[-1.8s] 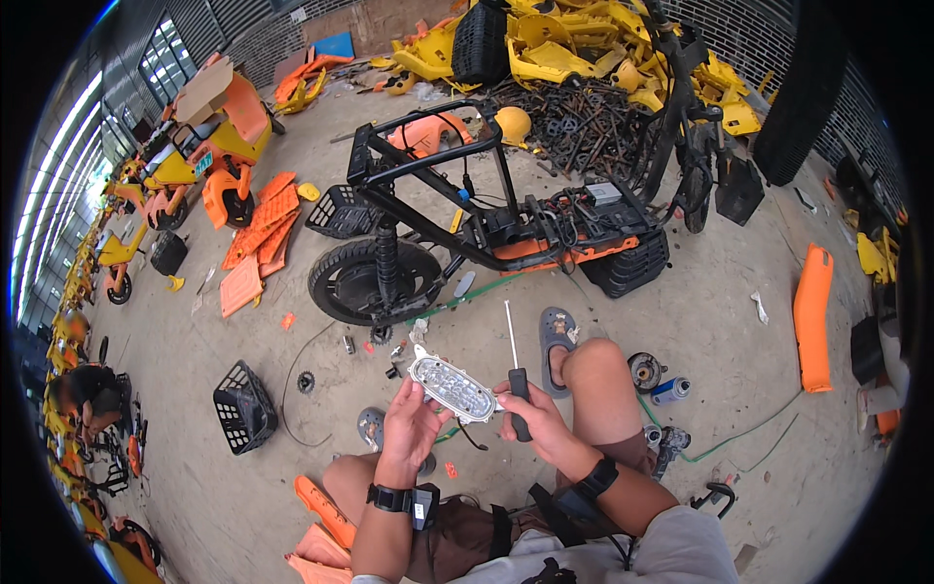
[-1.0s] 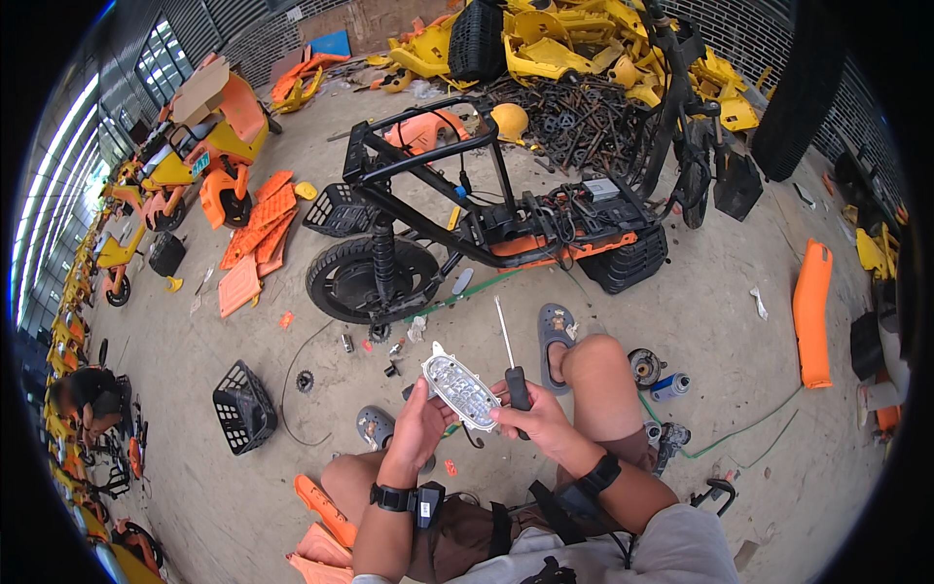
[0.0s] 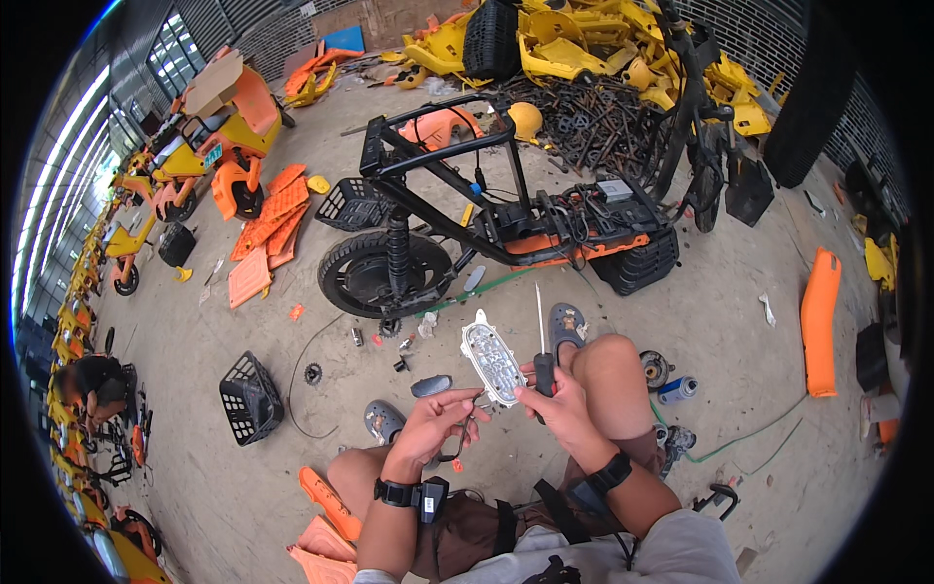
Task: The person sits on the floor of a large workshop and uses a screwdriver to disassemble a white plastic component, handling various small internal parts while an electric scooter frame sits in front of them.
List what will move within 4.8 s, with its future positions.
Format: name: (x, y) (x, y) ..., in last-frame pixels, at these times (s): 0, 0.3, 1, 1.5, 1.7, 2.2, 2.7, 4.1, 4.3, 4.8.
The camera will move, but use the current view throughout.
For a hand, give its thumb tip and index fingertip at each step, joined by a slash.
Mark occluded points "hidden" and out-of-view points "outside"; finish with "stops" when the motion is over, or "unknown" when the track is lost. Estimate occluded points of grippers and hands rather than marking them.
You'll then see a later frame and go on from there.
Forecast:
white oval LED headlight with cable: (493, 362) (494, 361) (498, 354) (497, 366) (492, 371) (472, 405) (474, 404) (483, 384) (482, 380) (491, 366)
black-handled screwdriver: (543, 358) (544, 358) (541, 358) (522, 369) (516, 373) (507, 386) (518, 382) (521, 377) (525, 373) (535, 367)
left hand: (467, 403)/(482, 392) (475, 408)/(485, 392) (476, 405)/(482, 384) (480, 414)/(475, 379) (474, 415)/(474, 380) (455, 405)/(428, 397) (432, 393)/(423, 395) (426, 381)/(423, 376) (434, 381)/(433, 377) (461, 391)/(473, 388)
right hand: (517, 392)/(520, 372) (518, 391)/(521, 372) (514, 390)/(520, 369) (509, 398)/(517, 379) (509, 403)/(516, 381) (504, 426)/(496, 408) (515, 416)/(497, 404) (515, 401)/(499, 394) (516, 398)/(502, 389) (516, 392)/(509, 379)

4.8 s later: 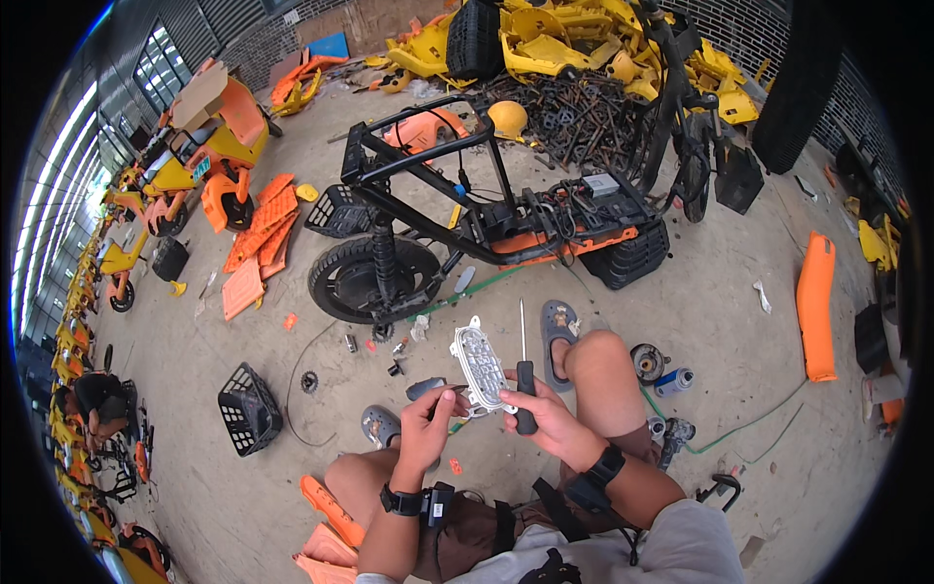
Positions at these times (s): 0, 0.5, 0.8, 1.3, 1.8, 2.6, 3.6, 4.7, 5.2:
white oval LED headlight with cable: (480, 366) (485, 365) (482, 367) (486, 369) (476, 378) (472, 390) (389, 361) (375, 305) (389, 313)
black-handled screwdriver: (524, 366) (527, 365) (524, 367) (526, 367) (514, 372) (511, 378) (423, 326) (436, 254) (450, 287)
left hand: (451, 393)/(463, 389) (458, 398)/(469, 392) (459, 401)/(467, 392) (441, 400)/(454, 397) (435, 403)/(450, 403) (399, 380)/(388, 369) (397, 377)/(399, 353) (400, 322)/(387, 305) (384, 321)/(401, 327)
right hand: (506, 392)/(499, 379) (508, 389)/(499, 377) (503, 391)/(498, 380) (502, 393)/(503, 381) (492, 403)/(496, 388) (501, 408)/(492, 393) (430, 338)/(414, 347) (422, 275)/(419, 276) (440, 297)/(440, 310)

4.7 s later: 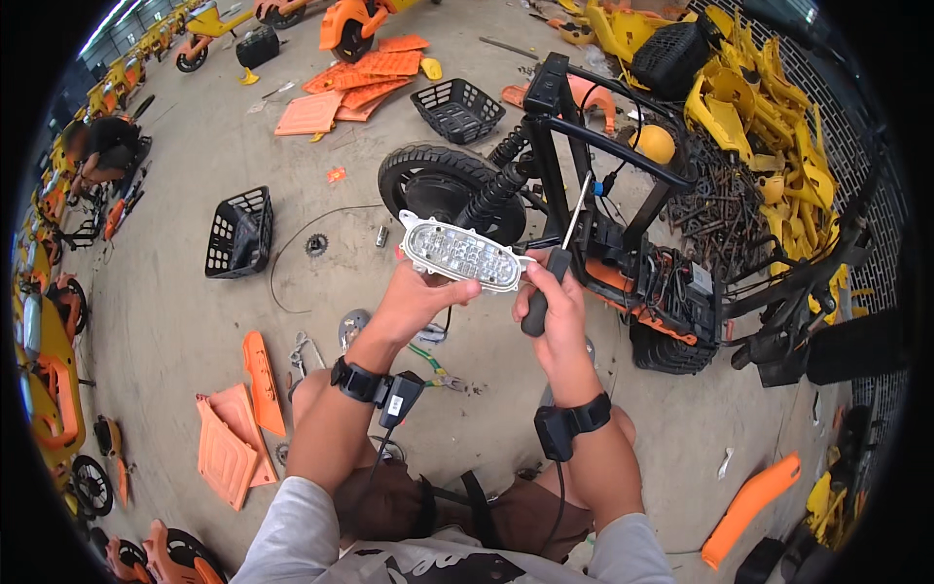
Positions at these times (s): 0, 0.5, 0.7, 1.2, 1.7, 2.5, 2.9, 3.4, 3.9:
white oval LED headlight with cable: (463, 254) (466, 268) (470, 265) (462, 270) (455, 269) (463, 268) (480, 287) (484, 273) (483, 280)
black-handled screwdriver: (562, 254) (543, 288) (542, 286) (539, 292) (541, 289) (552, 293) (524, 291) (512, 296) (511, 294)
left hand: (477, 293)/(473, 262) (458, 275)/(469, 291) (457, 279)/(467, 300) (449, 284)/(467, 302) (451, 283)/(471, 297) (460, 286)/(477, 295) (472, 300)/(484, 313) (474, 299)/(485, 314) (476, 319)/(488, 324)
right hand: (535, 265)/(527, 258) (528, 291)/(516, 300) (529, 289)/(511, 291) (520, 296)/(509, 289) (516, 296)/(507, 293) (518, 298)/(527, 272) (491, 305)/(508, 272) stops

